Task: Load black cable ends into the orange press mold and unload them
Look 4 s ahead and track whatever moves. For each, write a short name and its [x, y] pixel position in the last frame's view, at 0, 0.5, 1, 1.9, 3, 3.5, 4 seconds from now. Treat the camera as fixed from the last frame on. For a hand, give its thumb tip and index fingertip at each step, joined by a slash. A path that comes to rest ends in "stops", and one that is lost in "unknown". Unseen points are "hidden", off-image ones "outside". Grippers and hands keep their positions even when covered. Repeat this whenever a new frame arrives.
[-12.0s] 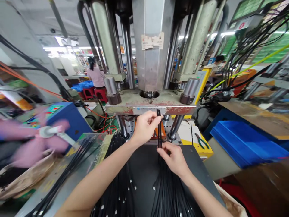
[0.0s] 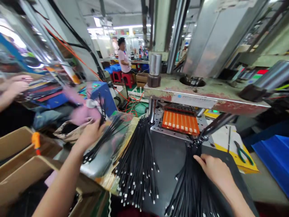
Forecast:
bunch of black cables: [102, 115] [102, 142] stops
flat black cable: hidden [195, 175] [176, 157] [171, 111] hidden [171, 119] [171, 119]
flat black cable: hidden hidden [151, 143] [167, 109] hidden [167, 118] [167, 118]
left hand: [108, 127]/[105, 126] [135, 127]/[131, 129] [154, 126]/[151, 130] [178, 109]/[179, 102] [176, 114]/[174, 112] [159, 120]/[158, 119] [148, 121]/[148, 121]
right hand: [197, 157]/[202, 164] [198, 151]/[200, 155] [176, 146]/[172, 152] [169, 117]/[171, 122] [176, 112]/[174, 114] [195, 135]/[198, 139] [197, 145]/[196, 144]

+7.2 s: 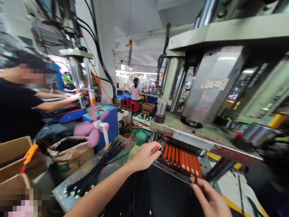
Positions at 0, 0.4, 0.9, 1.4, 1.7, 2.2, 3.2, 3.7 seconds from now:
flat black cable: [150, 175] [191, 188] [193, 164] [198, 156] [187, 158] [188, 163] [184, 159] [184, 159]
flat black cable: hidden [201, 190] [197, 164] [203, 161] [192, 160] [193, 165] [188, 160] [188, 160]
flat black cable: hidden hidden hidden hidden hidden hidden [142, 171] [178, 181]
flat black cable: hidden hidden hidden hidden hidden hidden [200, 204] [190, 187]
left hand: [159, 152]/[160, 152] [196, 170]/[197, 174] [206, 142]/[208, 145] [212, 151]/[216, 149] [182, 179]/[190, 176] [190, 155]/[188, 153] [144, 142]/[141, 147] [192, 167]/[191, 168]

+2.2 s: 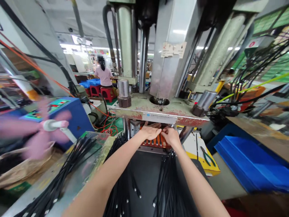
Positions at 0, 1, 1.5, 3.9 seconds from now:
flat black cable: hidden [117, 160] [142, 164] [162, 136]
flat black cable: hidden [169, 167] [155, 164] [165, 136]
left hand: [161, 130]/[160, 128] [115, 131]/[113, 137] [154, 146]/[156, 146] [71, 185]/[72, 183]
right hand: [162, 132]/[162, 131] [169, 153]/[168, 152] [150, 154]/[149, 165] unknown

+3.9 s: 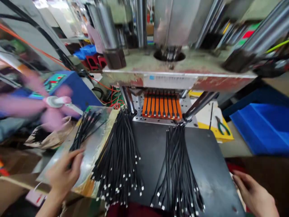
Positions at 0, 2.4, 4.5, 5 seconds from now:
left hand: [84, 153]/[84, 150] [108, 197]/[112, 179] [51, 140]/[50, 133] [39, 126]/[43, 124]

